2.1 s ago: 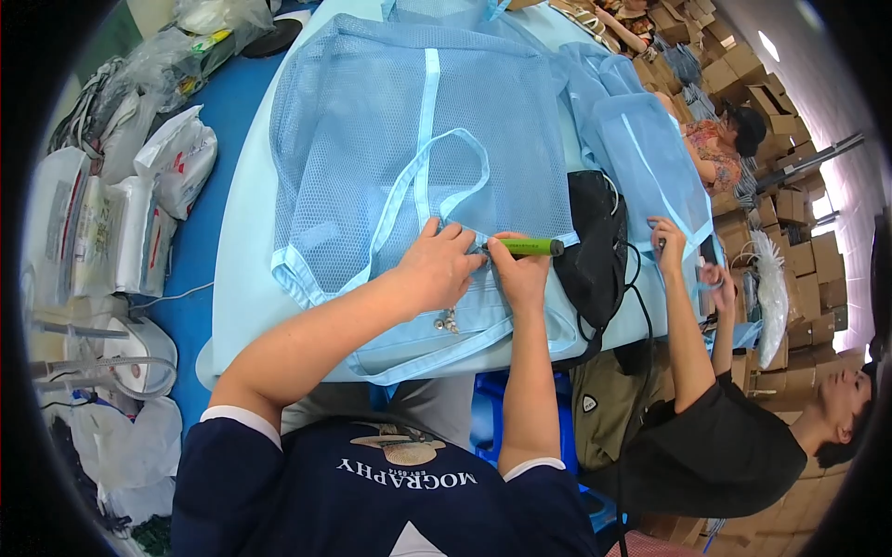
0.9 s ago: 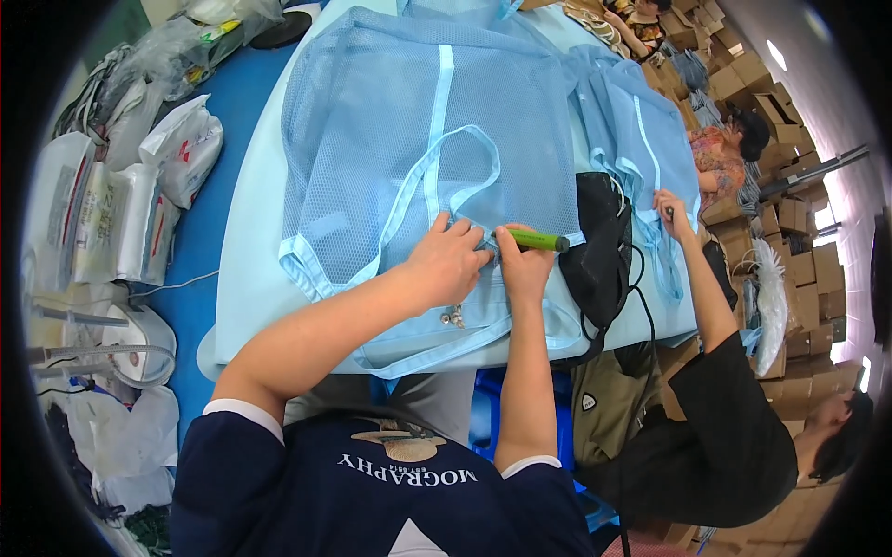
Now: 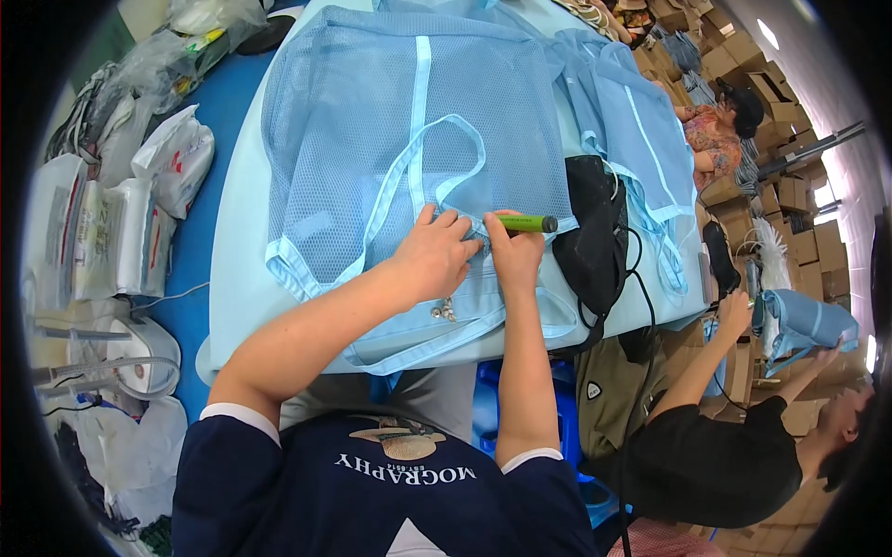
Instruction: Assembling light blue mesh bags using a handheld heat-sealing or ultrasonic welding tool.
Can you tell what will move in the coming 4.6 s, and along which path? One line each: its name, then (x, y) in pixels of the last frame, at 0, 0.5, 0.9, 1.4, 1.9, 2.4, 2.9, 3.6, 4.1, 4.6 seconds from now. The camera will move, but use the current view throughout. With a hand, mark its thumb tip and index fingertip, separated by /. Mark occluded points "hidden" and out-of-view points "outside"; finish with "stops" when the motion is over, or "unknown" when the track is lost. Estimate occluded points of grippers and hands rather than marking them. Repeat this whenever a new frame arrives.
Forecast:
green handheld heat tool: (523, 223) (526, 222) (525, 227) (517, 218) (524, 231) (519, 222) (550, 230) (526, 230) (520, 225) (519, 227)
left hand: (461, 268)/(477, 245) (462, 267)/(479, 244) (462, 267)/(478, 245) (463, 263)/(477, 244) (458, 265)/(476, 245) (456, 263)/(476, 240) (440, 266)/(456, 236) (448, 274)/(450, 251) stops
right hand: (488, 217)/(494, 219) (490, 215)/(496, 216) (491, 216)/(495, 219) (488, 214)/(493, 216) (487, 223)/(492, 223) (489, 215)/(493, 213) (533, 210)/(525, 208) (489, 222)/(491, 223) stops

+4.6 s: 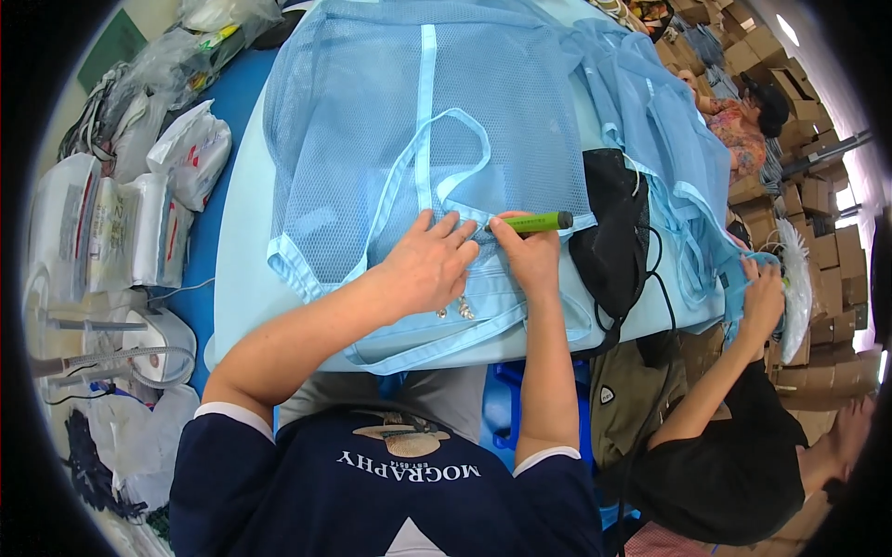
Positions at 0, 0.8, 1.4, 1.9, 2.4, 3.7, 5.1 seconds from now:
green handheld heat tool: (534, 223) (546, 219) (537, 216) (581, 265) (421, 331) (429, 309) (403, 270)
left hand: (460, 272)/(463, 250) (460, 270)/(465, 249) (462, 269)/(464, 248) (442, 272)/(449, 237) (272, 298)/(272, 284) (339, 326)/(349, 297) (333, 328)/(346, 309)
right hand: (496, 220)/(500, 221) (512, 207)/(511, 212) (502, 208)/(509, 208) (556, 242)/(560, 224) (390, 312)/(394, 287) (389, 302)/(395, 288) (366, 281)/(374, 281)

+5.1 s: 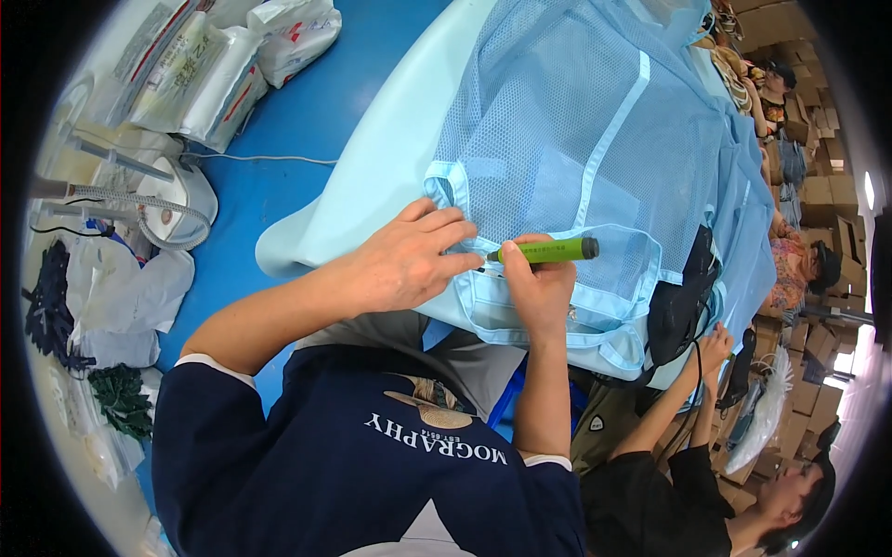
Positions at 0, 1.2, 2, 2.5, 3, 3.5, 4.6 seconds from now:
green handheld heat tool: (546, 251) (549, 250) (549, 253) (542, 262) (518, 308) (510, 312) (509, 322)
left hand: (448, 272)/(476, 261) (448, 271)/(476, 260) (447, 273)/(477, 258) (448, 270)/(477, 257) (465, 259)/(472, 250) (473, 257)/(475, 251) (474, 257)/(476, 251)
right hand: (506, 244)/(509, 246) (508, 241)/(511, 243) (506, 243)/(511, 242) (504, 249)/(511, 244) (490, 290)/(508, 273) (486, 290)/(500, 277) (485, 295)/(501, 283)

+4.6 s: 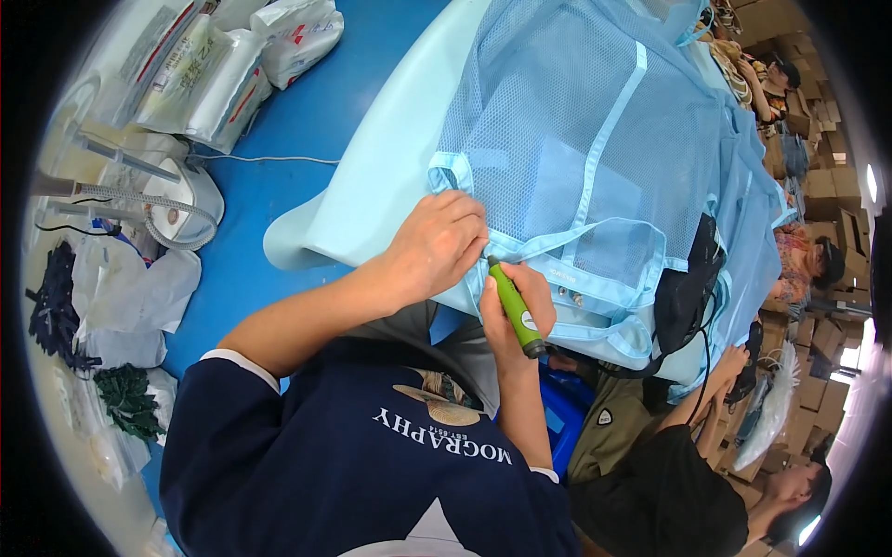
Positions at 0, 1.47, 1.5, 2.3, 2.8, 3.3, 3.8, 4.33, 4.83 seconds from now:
green handheld heat tool: (516, 306) (485, 315) (484, 313) (493, 311) (487, 311) (486, 311) (484, 310) (489, 310) (492, 314)
right hand: (491, 280)/(508, 267) (477, 286)/(490, 274) (477, 284)/(490, 272) (484, 275)/(499, 264) stops

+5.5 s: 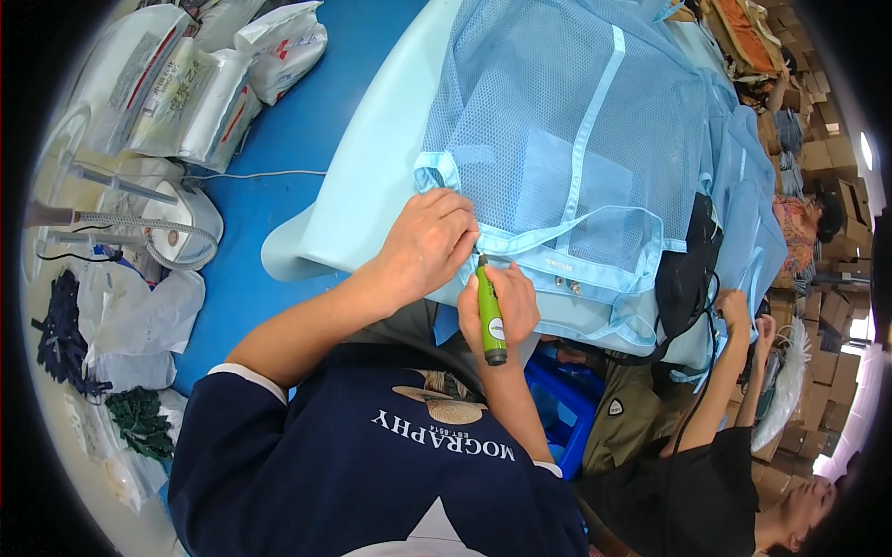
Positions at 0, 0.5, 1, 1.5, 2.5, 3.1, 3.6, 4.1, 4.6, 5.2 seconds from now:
green handheld heat tool: (491, 312) (493, 305) (488, 297) (492, 294) (507, 300) (503, 301) (492, 289) (586, 329) (615, 365) (616, 353)
light blue mesh bag: (574, 160) (575, 158) (573, 157) (574, 158) (574, 160) (574, 159) (572, 158) (582, 156) (582, 162) (544, 143)
left hand: (474, 235)/(473, 228) (474, 233)/(471, 229) (471, 237)/(469, 232) (469, 238)/(472, 229) (472, 233)/(470, 229) (472, 231)/(471, 228) (468, 233)/(470, 228) (458, 238)/(466, 222) (496, 140)/(492, 139) (500, 61)/(496, 57)
right hand: (474, 276)/(491, 264) (476, 269)/(492, 259) (471, 263)/(488, 252) (475, 262)/(492, 249) (483, 270)/(500, 257) (484, 269)/(498, 259) (477, 261)/(492, 248) (579, 295)/(601, 285) (616, 337)/(644, 335) (617, 329)/(643, 324)

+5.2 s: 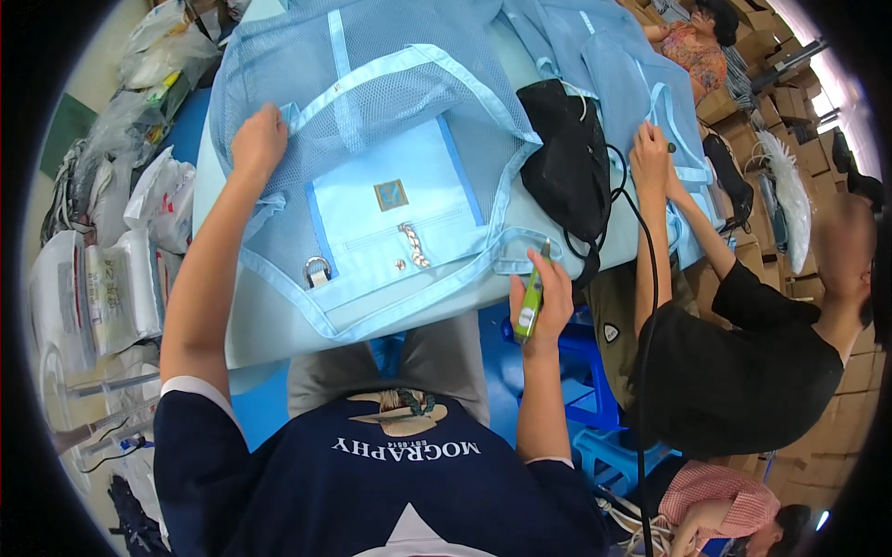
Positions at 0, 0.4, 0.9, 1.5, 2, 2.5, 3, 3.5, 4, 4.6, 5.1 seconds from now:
green handheld heat tool: (531, 298) (541, 292) (550, 306) (548, 318) (538, 281) (500, 251) (534, 254) (532, 299) (521, 250) (522, 250) (525, 128)
light blue mesh bag: (374, 150) (370, 155) (371, 151) (345, 157) (325, 151) (354, 142) (338, 146) (350, 158) (341, 165) (324, 162) (354, 152)
left hand: (279, 121)/(276, 120) (336, 155)/(347, 144) (467, 283)/(467, 261) (411, 399)/(424, 384) (303, 337)/(299, 319) (267, 197)/(259, 180) (254, 220)/(252, 173) (351, 354)/(355, 312) (358, 378)/(370, 362) (264, 293)/(270, 268) (268, 172)/(270, 185)
right hand: (521, 273)/(538, 253) (537, 269)/(553, 250) (545, 279)/(571, 264) (536, 290)/(561, 272) (523, 254)/(544, 230) (494, 231)/(500, 204) (512, 239)/(559, 208) (523, 278)/(549, 252) (509, 232)/(530, 203) (502, 227)/(519, 199) (494, 113)/(513, 90)

